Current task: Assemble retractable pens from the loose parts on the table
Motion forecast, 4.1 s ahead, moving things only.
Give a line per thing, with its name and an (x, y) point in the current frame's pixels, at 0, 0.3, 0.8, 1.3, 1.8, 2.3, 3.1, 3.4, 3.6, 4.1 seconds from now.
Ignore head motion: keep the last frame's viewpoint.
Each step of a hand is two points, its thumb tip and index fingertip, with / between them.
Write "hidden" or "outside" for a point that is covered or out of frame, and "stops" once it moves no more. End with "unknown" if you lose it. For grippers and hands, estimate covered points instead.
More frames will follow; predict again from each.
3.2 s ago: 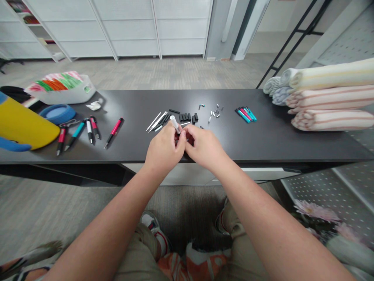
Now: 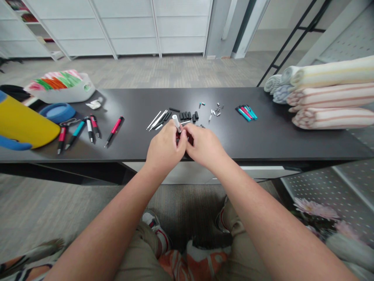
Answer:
white pen barrel with black grip: (177, 123) (177, 123) (176, 123) (168, 119) (166, 119) (166, 119) (168, 120) (170, 119) stops
right hand: (184, 137)/(182, 138) (184, 136)/(182, 137) (184, 137)/(181, 137) (182, 135)/(179, 137) (183, 134)/(181, 130) (182, 134)/(180, 138) stops

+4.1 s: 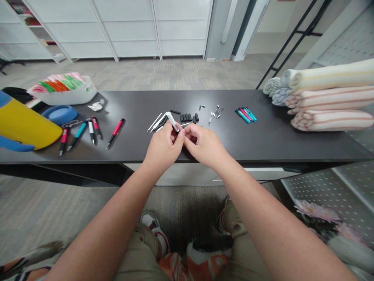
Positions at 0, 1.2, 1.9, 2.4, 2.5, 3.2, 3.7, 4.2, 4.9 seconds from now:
left hand: (183, 133)/(181, 132) (184, 133)/(181, 131) (183, 134)/(181, 133) (183, 134)/(180, 133) (183, 134)/(180, 133) (183, 134)/(180, 133) (184, 131)/(181, 131) (186, 132)/(183, 130) (182, 125)/(184, 129)

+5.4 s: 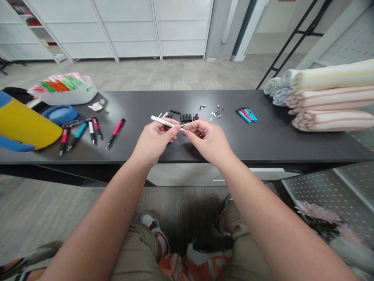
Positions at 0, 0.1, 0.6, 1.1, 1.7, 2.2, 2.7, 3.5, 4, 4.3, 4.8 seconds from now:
white pen barrel with black grip: (166, 123) (166, 123) (165, 127) (164, 127) (165, 126) (163, 121) (168, 120) (173, 127) stops
small silver pen end piece: (182, 130) (182, 130) (182, 132) (180, 133) (181, 131) (183, 130) (187, 126) (186, 126) (190, 122) (186, 126) (185, 130)
left hand: (182, 127)/(179, 125) (182, 128)/(179, 127) (184, 130)/(180, 129) (180, 132)/(176, 128) (179, 134)/(175, 127) (170, 127)/(167, 118) (175, 129)/(176, 126) (169, 132)/(174, 129) (172, 133)/(176, 129) (171, 132)/(176, 128) (168, 131)/(173, 127)
right hand: (184, 133)/(184, 131) (184, 133)/(184, 131) (184, 134)/(183, 135) (182, 138)/(179, 137) (182, 136)/(183, 136) (184, 134)/(185, 133) (188, 130)/(189, 130) (188, 129)/(190, 129) (191, 126)/(188, 122) (189, 131)/(186, 128) (188, 133)/(186, 132)

